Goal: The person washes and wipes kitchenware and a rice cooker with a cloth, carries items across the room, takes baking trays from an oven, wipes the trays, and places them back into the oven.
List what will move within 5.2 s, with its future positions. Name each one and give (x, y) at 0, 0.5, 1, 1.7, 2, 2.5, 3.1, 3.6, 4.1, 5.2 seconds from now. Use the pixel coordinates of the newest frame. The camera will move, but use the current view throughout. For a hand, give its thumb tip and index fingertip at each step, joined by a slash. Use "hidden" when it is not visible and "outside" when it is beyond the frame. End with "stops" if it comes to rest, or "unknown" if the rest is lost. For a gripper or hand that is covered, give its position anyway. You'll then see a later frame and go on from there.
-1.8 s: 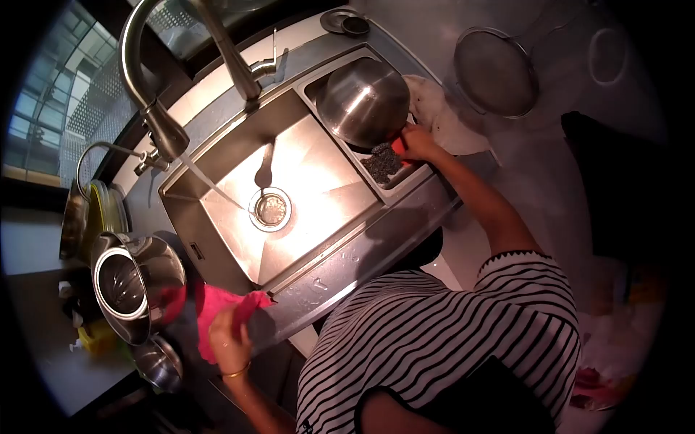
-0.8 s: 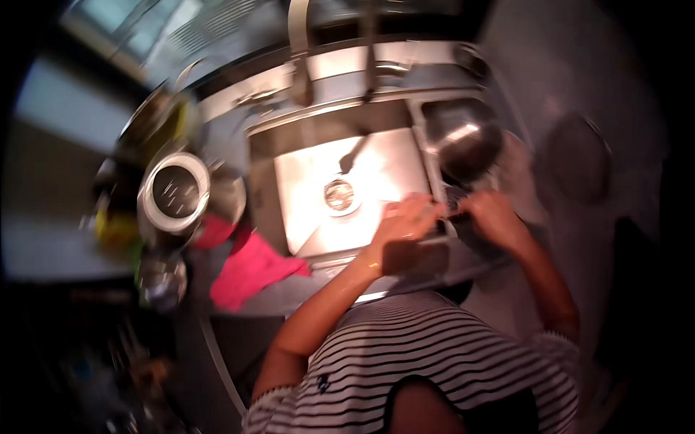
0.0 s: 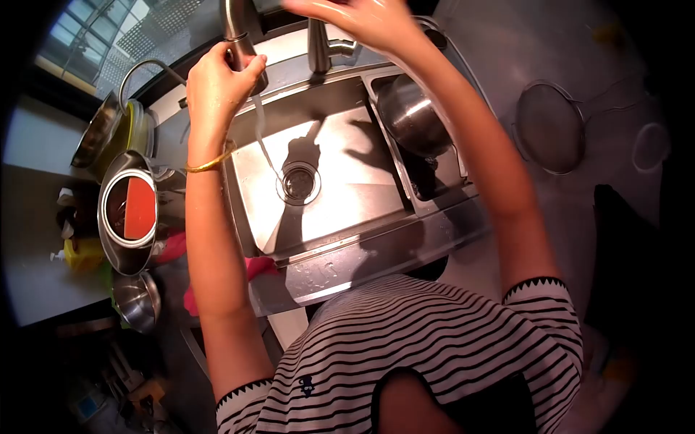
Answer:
metal rice cooker inner pot: (413, 116) (413, 116) (413, 116) (413, 116) (413, 116) (413, 116) (427, 106) (433, 106) (403, 142) (311, 335)
pink cloth: (255, 269) (255, 269) (255, 269) (255, 269) (255, 269) (239, 264) (219, 242) (441, 137) (323, 120) (210, 243)
pull-out faucet spray head: (247, 63) (304, 101) (314, 83) (259, 91) (239, 67) (245, 68) (245, 68) (245, 68) (245, 68) hidden
faucet lever handle: (350, 47) (350, 47) (350, 47) (350, 47) (350, 47) (367, 39) (352, 31) (352, 31) (352, 31) hidden
left hand: (267, 57)/(242, 60) (322, 107)/(307, 108) (332, 83)/(319, 89) (276, 101)/(247, 91) (255, 63)/(225, 55) (243, 258)/(220, 248) (202, 268)/(207, 250) (416, 173)/(398, 127) (322, 122)/(343, 106) (200, 263)/(207, 249)
right hand: (293, 4)/outside outside (385, 130)/(398, 132) (409, 151)/(407, 120) (385, 77)/(386, 49) (373, 41)/(383, 26) (457, 127)/(447, 121) (417, 171)/(419, 151) (479, 130)/(449, 101) (376, 344)/(345, 301)

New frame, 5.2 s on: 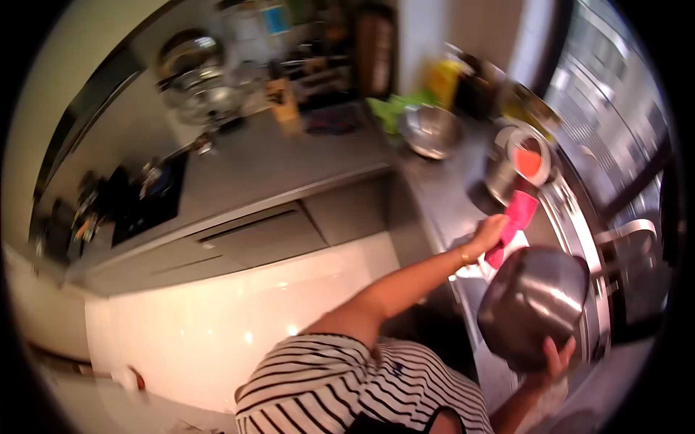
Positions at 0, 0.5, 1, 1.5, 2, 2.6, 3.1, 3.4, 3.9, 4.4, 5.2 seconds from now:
metal rice cooker inner pot: (533, 307) (305, 242) (158, 272) (117, 311) (71, 272) (64, 234) (71, 236) stops
pink cloth: (514, 225) (450, 192) stops
left hand: (506, 217)/(508, 221) (251, 236)/(266, 229) (162, 295)/(166, 294) (114, 323)/(112, 329) (67, 284)/(69, 286) (58, 244)/(59, 244) (64, 243)/(64, 244) (58, 228)/(57, 226) (57, 224)/(56, 220) (51, 236)/(54, 234) (68, 243)/(73, 242)
right hand: (550, 343)/(565, 319) (280, 272)/(286, 264) (151, 271)/(151, 271) (112, 287)/(106, 278) (71, 260)/(73, 260) (64, 229)/(66, 227) (69, 234)/(70, 232) (68, 237)/(69, 237) (72, 237)/(73, 239) (56, 228)/(60, 224) (73, 237)/(78, 236)

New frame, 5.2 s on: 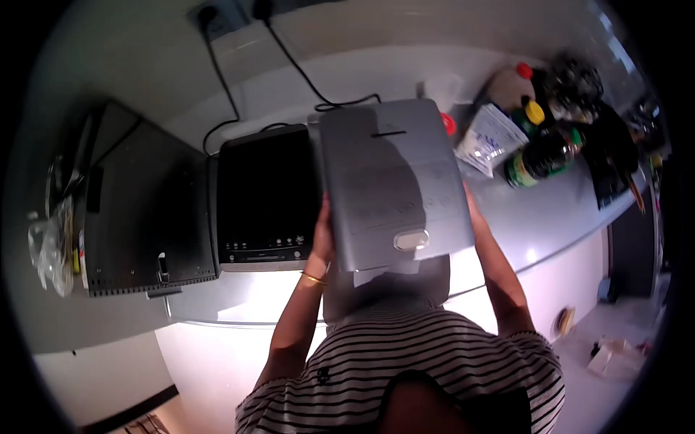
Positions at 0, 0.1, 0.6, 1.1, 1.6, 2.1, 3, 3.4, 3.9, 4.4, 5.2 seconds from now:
gray rice cooker with hinged lid: (394, 187) (397, 184) (277, 194) (238, 188) (170, 239) (199, 209) hidden hidden hidden hidden hidden
left hand: (325, 205)/(335, 194) (328, 204)/(339, 193) (208, 223)/(228, 215) (190, 210)/(204, 202) (200, 259)/(199, 250) (226, 278)/(212, 269) (538, 272)/(535, 271) (598, 243)/(597, 242) (635, 235)/(635, 234) (642, 207)/(642, 208) (654, 206)/(653, 206)
right hand: (459, 178)/(450, 174) (451, 178)/(439, 176) (343, 182)/(325, 186) (243, 205)/(247, 171) (185, 262)/(174, 239) (126, 76)/(125, 53) (513, 353)/(511, 348) (547, 311)/(547, 309) (561, 327)/(557, 329) (642, 247)/(641, 247) (652, 200)/(653, 199)

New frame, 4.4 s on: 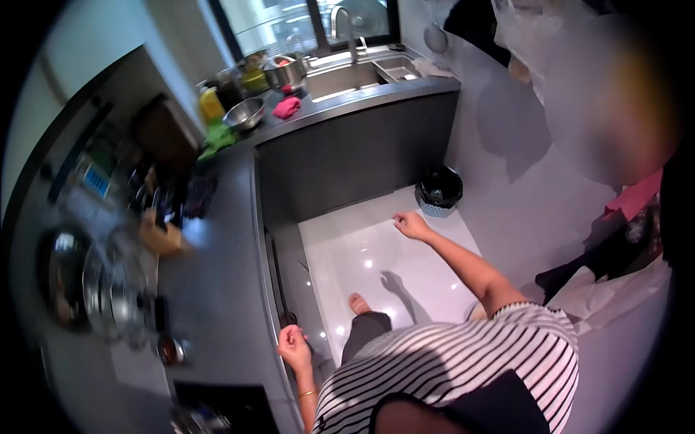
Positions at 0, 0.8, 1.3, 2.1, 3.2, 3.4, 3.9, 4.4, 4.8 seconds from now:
pink cloth: (287, 107) (283, 106) (333, 71) hidden (331, 84) (317, 153) outside hidden hidden
left hand: (294, 327)/(296, 327) (291, 136)/(291, 138) (334, 70)/(330, 73) (346, 67)/(349, 67) (328, 84)/(327, 88) (310, 153)/(306, 156) outside unknown
right hand: (395, 225)/(394, 220) (284, 114)/(282, 110) (334, 66)/(331, 70) (346, 65)/(346, 64) (330, 82)/(326, 79) (325, 154)/(311, 154) outside unknown

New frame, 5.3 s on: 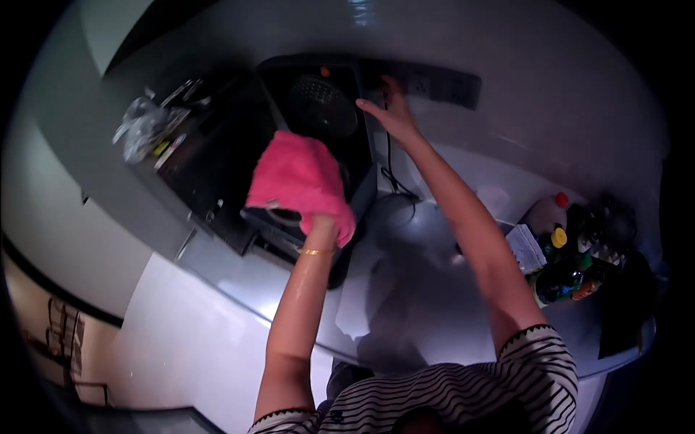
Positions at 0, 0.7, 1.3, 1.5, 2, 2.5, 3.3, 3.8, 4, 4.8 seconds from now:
pink cloth: (300, 181) (335, 129) (318, 119) (324, 121) (328, 115) (361, 157) (340, 105) (330, 157) (323, 164) (298, 153)
left hand: (328, 165)/(311, 147) (359, 111)/(341, 98) (344, 100)/(323, 89) (335, 104)/(313, 94) (340, 113)/(315, 102) (385, 160)/(366, 140) (363, 97)/(344, 81) (319, 135)/(317, 124) (315, 148)/(316, 138) (301, 128)/(302, 115)
right hand: (360, 106)/(382, 83) (354, 90)/(362, 88) (351, 90)/(361, 87) (350, 90)/(360, 86) (352, 91)/(360, 89) (349, 89)/(362, 86) (358, 94)/(368, 87) (330, 97)/(324, 83) (319, 90)/(315, 71) (318, 63)/(322, 59)

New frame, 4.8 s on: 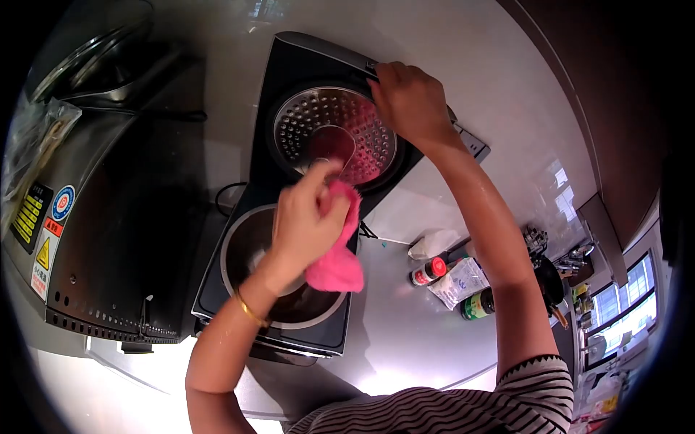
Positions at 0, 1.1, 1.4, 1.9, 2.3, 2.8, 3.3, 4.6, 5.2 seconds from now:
pink cloth: (338, 241) (259, 154) (295, 164) (260, 215) (258, 224) (268, 255) (267, 259) (266, 256) (302, 163)
left hand: (340, 197)/(338, 170) (339, 97)/(335, 97) (316, 108)/(311, 101) (241, 175)/(250, 179) (241, 192)/(247, 198) (266, 218)/(259, 218) (272, 228)/(262, 226) (265, 261)/(262, 245) (316, 149)/(297, 134)
right hand: (375, 85)/(386, 84) (379, 87)/(384, 77) (384, 89)/(389, 71) (356, 141)/(354, 94) (338, 182)/(313, 161) (332, 184)/(306, 169) (328, 187)/(299, 166) (396, 177)/(387, 161) (393, 141)/(396, 130)

